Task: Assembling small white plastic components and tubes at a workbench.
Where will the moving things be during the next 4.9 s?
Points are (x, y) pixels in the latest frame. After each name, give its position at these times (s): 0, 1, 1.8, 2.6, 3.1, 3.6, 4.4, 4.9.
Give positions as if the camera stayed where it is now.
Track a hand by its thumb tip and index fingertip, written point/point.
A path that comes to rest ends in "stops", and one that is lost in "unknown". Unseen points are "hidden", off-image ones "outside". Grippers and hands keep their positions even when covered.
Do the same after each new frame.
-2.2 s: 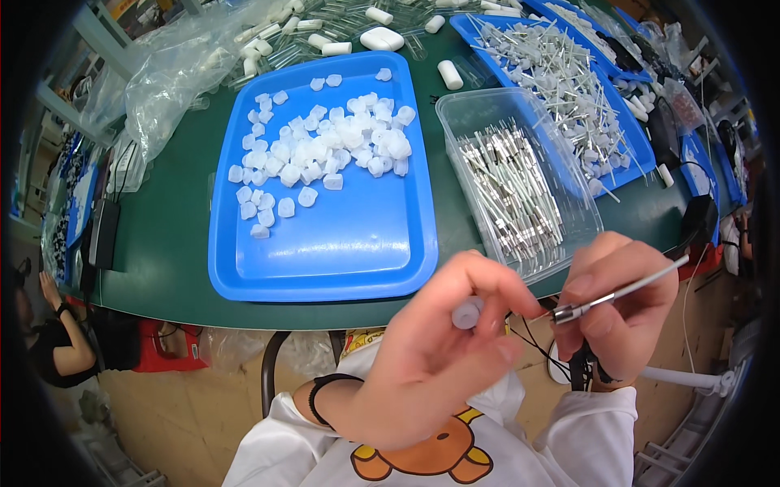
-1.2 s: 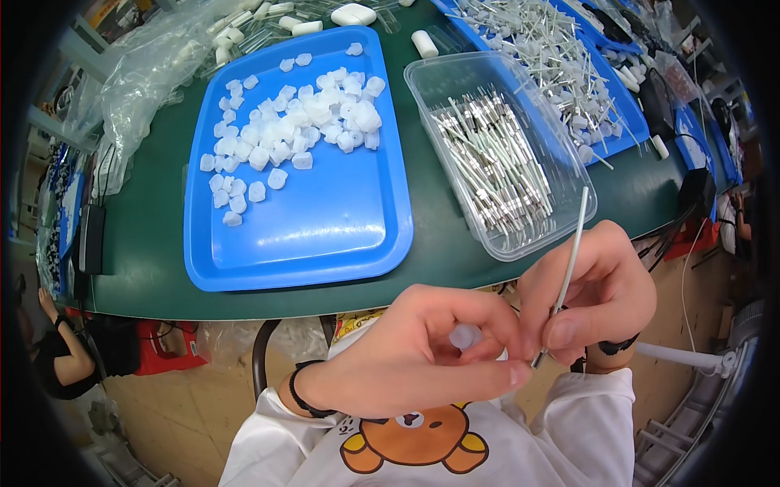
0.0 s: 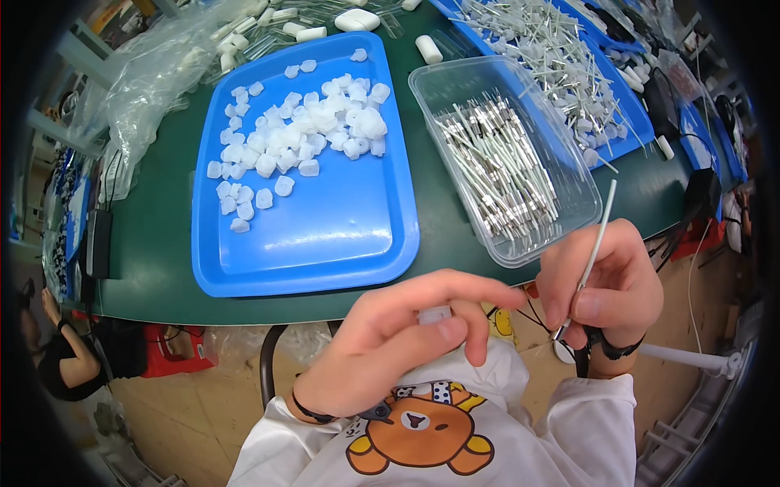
white plastic cap: (434, 317) (464, 323) (444, 299) (449, 303) (468, 295) hidden hidden (459, 309)
thin tube with metal end: (589, 267) (608, 336) (612, 318) (611, 313) (615, 318) (619, 325) (621, 325) (612, 252)
left hand: (474, 329)/(506, 296) (542, 386)/(521, 351) (464, 320)/(504, 246) (411, 311)/(431, 286) (462, 327)/(469, 262) (464, 363)/(452, 346) (506, 376)/(510, 366) (453, 336)/(458, 273)
right hand: (571, 308)/(557, 307) (543, 392)/(576, 334) (577, 351)/(586, 317) (548, 321)/(601, 299) (545, 328)/(598, 303) (545, 324)/(590, 303) (542, 329)/(592, 304) (561, 282)/(592, 244)

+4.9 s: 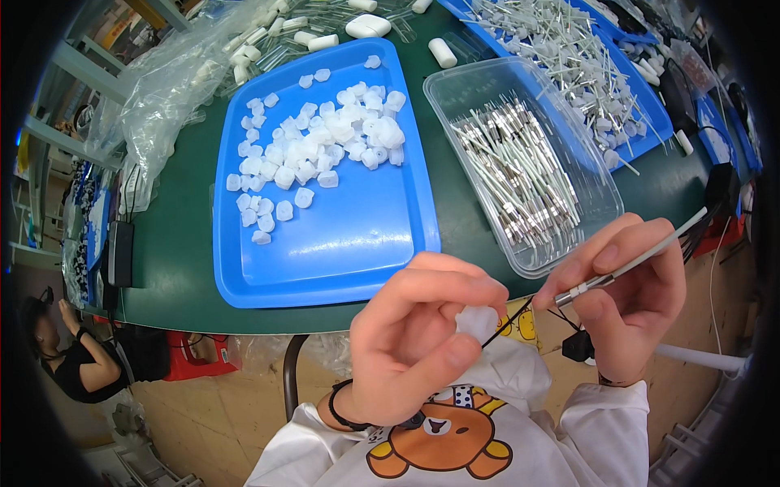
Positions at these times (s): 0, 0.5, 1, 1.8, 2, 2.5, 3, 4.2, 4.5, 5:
white plastic cap: (477, 323) (475, 317) (482, 316) (501, 342) (501, 339) (497, 334) (496, 333) (490, 339) (492, 343) (487, 338)
thin tube with metal end: (630, 264) (616, 258) (628, 296) (556, 382) (558, 381) (550, 371) (562, 372) (548, 373) (548, 377) (551, 371)
left hand: (470, 349)/(476, 288) (470, 336)/(471, 275) (475, 341)/(475, 278) (501, 369)/(477, 311) (501, 365)/(475, 306) (501, 361)/(480, 307) (498, 353)/(481, 301) (499, 361)/(466, 318) (479, 366)/(472, 323) (480, 358)/(473, 314)
right hand: (579, 296)/(611, 254) (586, 282)/(605, 242) (563, 334)/(611, 284) (528, 373)/(573, 398) (528, 372)/(572, 391) (526, 368)/(565, 382) (529, 367)/(569, 374) (538, 373)/(564, 378) (526, 374)/(561, 388) (533, 371)/(558, 375)

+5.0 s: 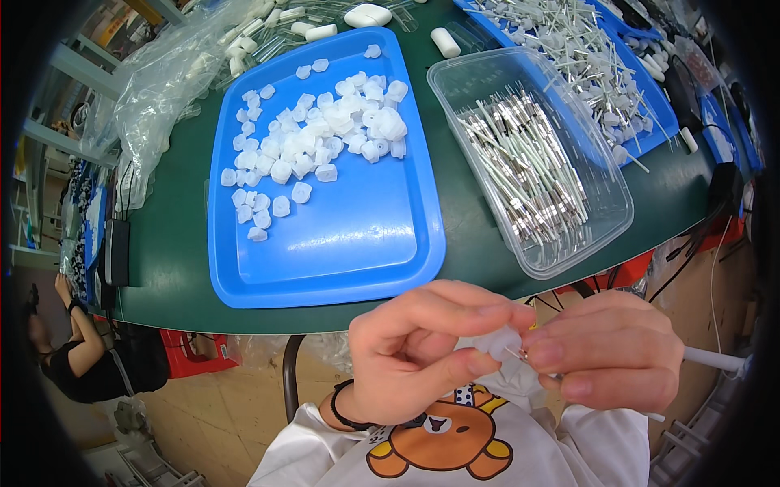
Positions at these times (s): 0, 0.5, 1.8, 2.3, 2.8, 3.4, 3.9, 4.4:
white plastic cap: (497, 343) (498, 345) (526, 370) (549, 349) (546, 367) (542, 341) (533, 343) (514, 369)
thin tube with metal end: (563, 379) (563, 378) (619, 318) (598, 283) (586, 300) (587, 280) (592, 288) (593, 316)
left hand: (489, 364)/(483, 319) (485, 368)/(491, 323) (509, 376)/(518, 325) (528, 371)/(523, 312) (518, 361)/(526, 335) (513, 344)/(516, 326) (513, 343)/(515, 311) (497, 360)/(506, 338)
right hand: (544, 377)/(571, 383) (539, 372)/(574, 383) (572, 359)/(599, 304) (590, 304)/(574, 281) (587, 318)/(565, 296) (583, 301)/(564, 285) (574, 312)/(568, 286) (555, 358)/(557, 324)

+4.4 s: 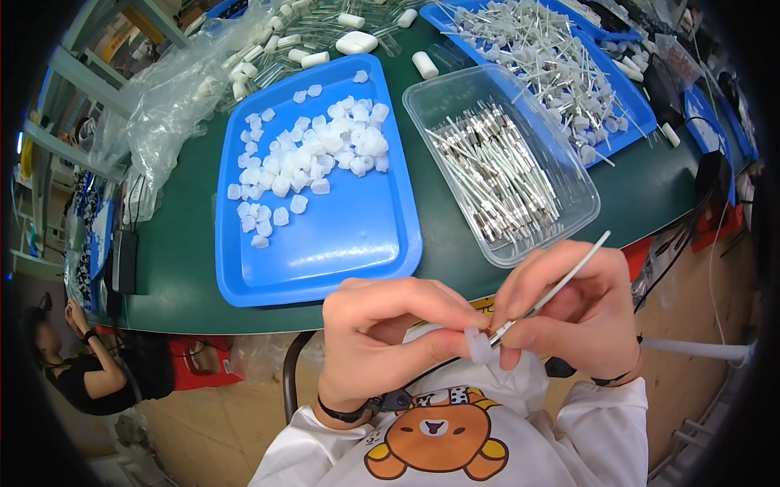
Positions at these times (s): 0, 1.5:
left hand: (466, 341)/(469, 317) (334, 213)/(329, 197)
right hand: (517, 335)/(513, 302) (509, 197)/(535, 193)

